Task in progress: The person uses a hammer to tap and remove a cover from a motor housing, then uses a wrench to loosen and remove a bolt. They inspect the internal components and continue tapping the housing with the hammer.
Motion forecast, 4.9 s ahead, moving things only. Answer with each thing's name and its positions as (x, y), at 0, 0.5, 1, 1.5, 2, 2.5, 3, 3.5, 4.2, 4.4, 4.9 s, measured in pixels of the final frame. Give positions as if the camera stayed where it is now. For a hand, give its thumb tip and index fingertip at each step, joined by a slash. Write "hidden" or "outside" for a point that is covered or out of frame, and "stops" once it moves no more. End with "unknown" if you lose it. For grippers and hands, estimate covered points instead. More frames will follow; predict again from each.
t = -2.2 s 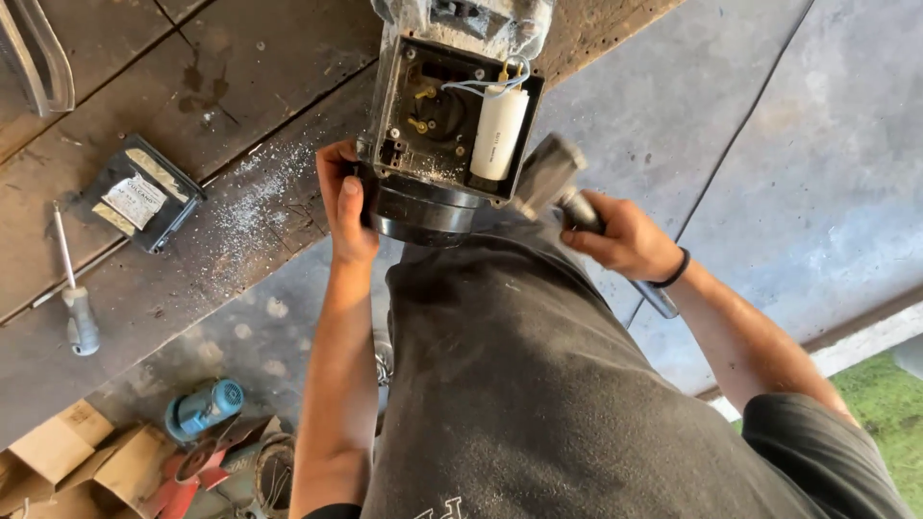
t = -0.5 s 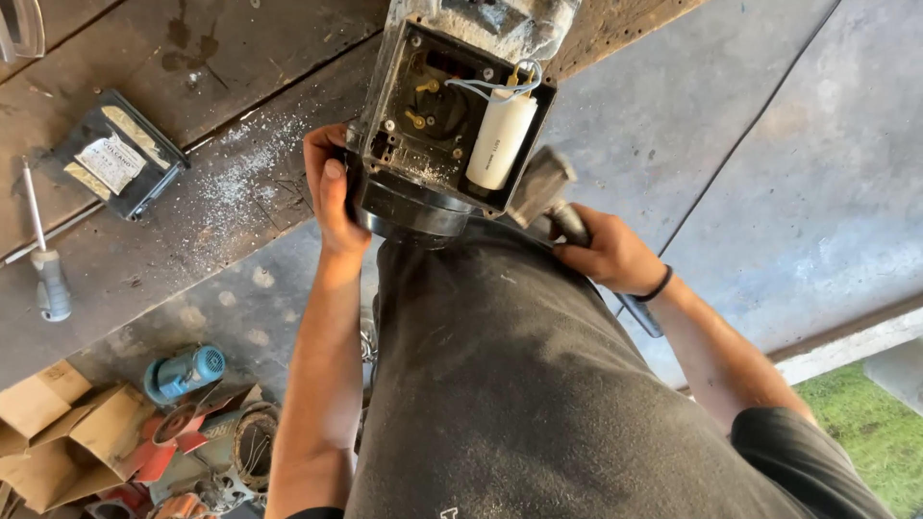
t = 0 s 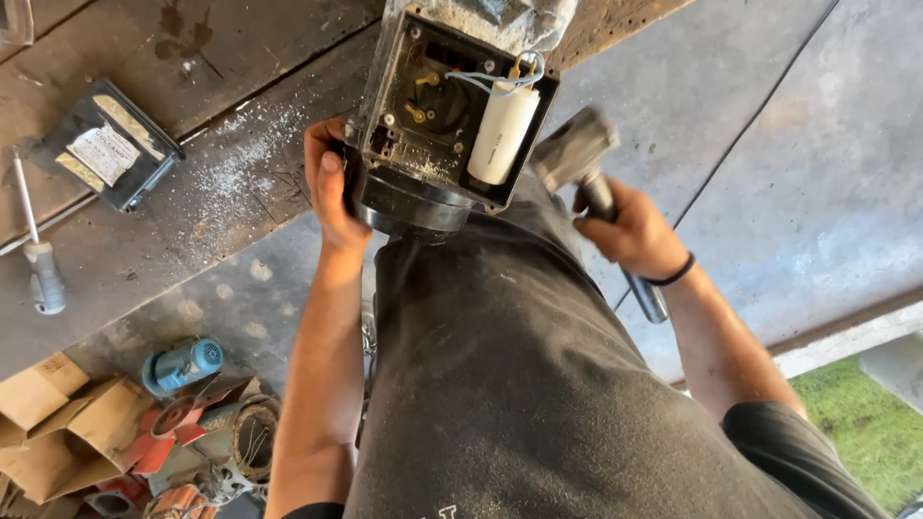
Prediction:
small sledge hammer: (594, 187) (591, 188) (555, 141) (161, 1) (213, 43) (181, 75) (179, 66) (178, 34) (639, 25) outside outside
pool pump with electric motor: (461, 101) (454, 68) (397, 35) (409, 40) (419, 52) (410, 45) (405, 31) (416, 27) (472, 53) (472, 66) (482, 59)
round black fan cover: (410, 208) (396, 205) (342, 176) (338, 174) (362, 184) (362, 191) (360, 190) (359, 191) (418, 213) (447, 227) (466, 214)
left hand: (335, 155)/(353, 135) (315, 163)/(344, 138) (290, 139)/(319, 129) (304, 198)/(341, 127) (341, 212)/(357, 131) (346, 216)/(356, 131) (344, 216)/(356, 133) (337, 219)/(358, 125) (381, 173)/(390, 117) (387, 186)/(383, 144) (440, 192)/(400, 90)
right hand: (575, 225)/(572, 208) (601, 224)/(600, 215) (576, 221)/(607, 215) (299, 138)/(337, 46) (297, 136)/(344, 71) (258, 148)/(302, 101) (253, 134)/(299, 79) (274, 142)/(319, 47) (629, 97)/(659, 48) outside (562, 133)/(559, 108)

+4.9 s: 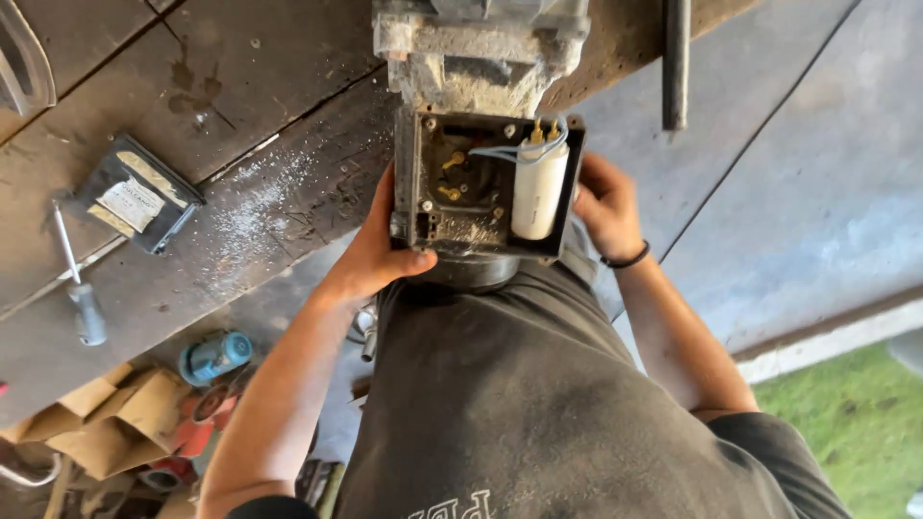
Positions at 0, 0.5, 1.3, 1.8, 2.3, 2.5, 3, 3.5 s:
pool pump with electric motor: (483, 123) (475, 139) (490, 148) (497, 132) (475, 141) (480, 142) (459, 71) (465, 51)
round black fan cover: (470, 271) (449, 280) (474, 279) (491, 264) (475, 279) (484, 273) (490, 275) (512, 271)
left hand: (443, 268)/(404, 153) (425, 284)/(411, 157) (441, 273)/(407, 165) (463, 253)/(406, 145) (441, 270)/(405, 175) (412, 233)/(409, 151) (578, 243)/(610, 175) (571, 235)/(629, 179)
right hand: (565, 186)/(562, 158) (491, 262)/(489, 236) (510, 273)/(501, 261) (515, 268)/(510, 249) (524, 266)/(555, 207) (544, 263)/(555, 218) (539, 252)/(547, 221) (563, 262)/(559, 221)

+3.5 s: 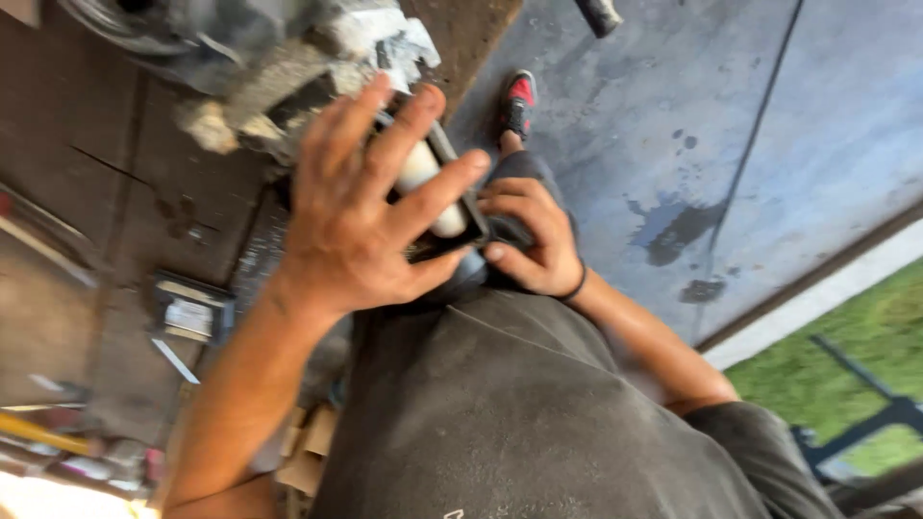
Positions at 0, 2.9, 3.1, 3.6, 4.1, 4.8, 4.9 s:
small sledge hammer: (597, 16) (597, 16) (597, 16) (597, 16) outside outside outside
pool pump with electric motor: (310, 87) outside stops
round black fan cover: (461, 274) (384, 258) stops
flat-tipped steel pry bar: hidden hidden hidden (681, 58) outside (454, 19) (454, 25)
left hand: (474, 229)/(479, 157) outside/(652, 6) outside (771, 13)/outside outside outside outside

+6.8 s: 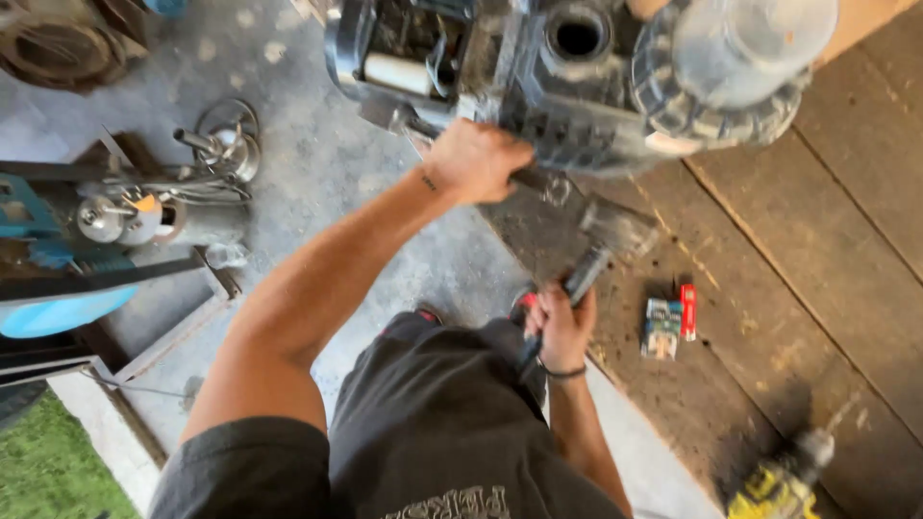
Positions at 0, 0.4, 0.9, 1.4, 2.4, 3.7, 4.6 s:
small sledge hammer: (591, 264) (641, 291) (605, 298) (586, 277) hidden hidden hidden
pool pump with electric motor: (548, 79) (548, 79) (548, 79) (548, 79) (548, 79) (548, 79) (427, 82)
round black fan cover: (346, 50) (346, 50) (346, 50) (337, 7) outside outside outside
flat-tipped steel pry bar: (464, 150) (461, 155) (445, 151) (365, 216) (587, 231) outside outside
left hand: (508, 193)/(509, 169) (504, 197)/(502, 178) (496, 190)/(487, 179) (409, 249)/(408, 229) outside outside (347, 16)/(351, 8)
right hand: (551, 285)/(555, 289) (592, 280)/(595, 281) (597, 316)/(577, 283) (563, 300)/(578, 294) (575, 224)/(582, 222) (339, 82)/(337, 88) (339, 87)/(337, 99)

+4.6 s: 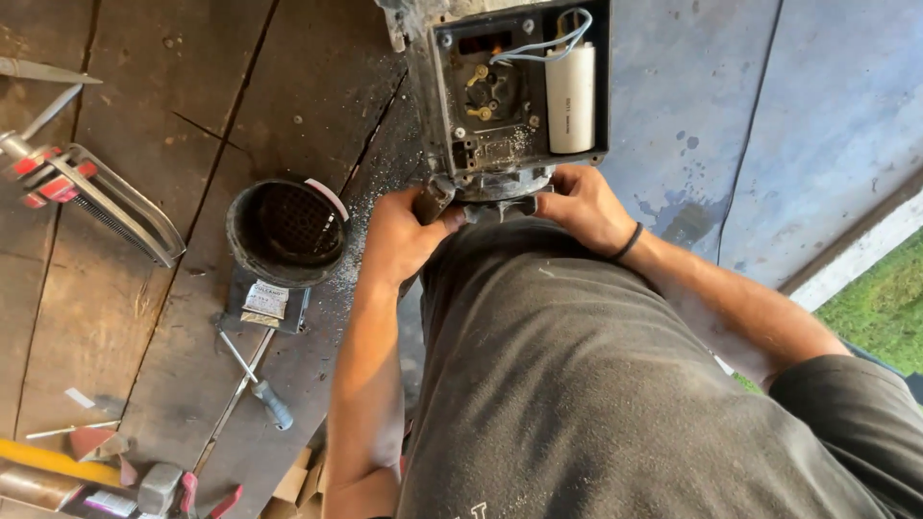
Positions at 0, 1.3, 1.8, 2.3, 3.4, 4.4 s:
pool pump with electric motor: (505, 89) (491, 51) outside outside (351, 103) (353, 90)
flat-tipped steel pry bar: (433, 200) (269, 350) (325, 305) stops
left hand: (464, 215)/(443, 217) (357, 295)/(361, 274) outside unknown
right hand: (532, 204)/(540, 204) (471, 244)/(544, 217) (459, 209)/(531, 200) (508, 206)/(577, 182) (653, 85)/(651, 9) (642, 168)/(671, 38)

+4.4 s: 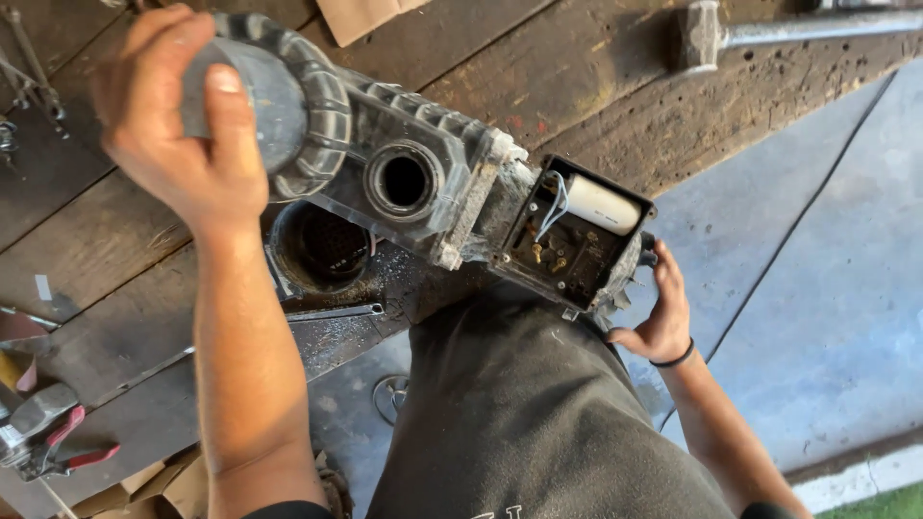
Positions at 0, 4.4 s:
right hand: (610, 339)/(660, 266) (658, 285)/(669, 239)

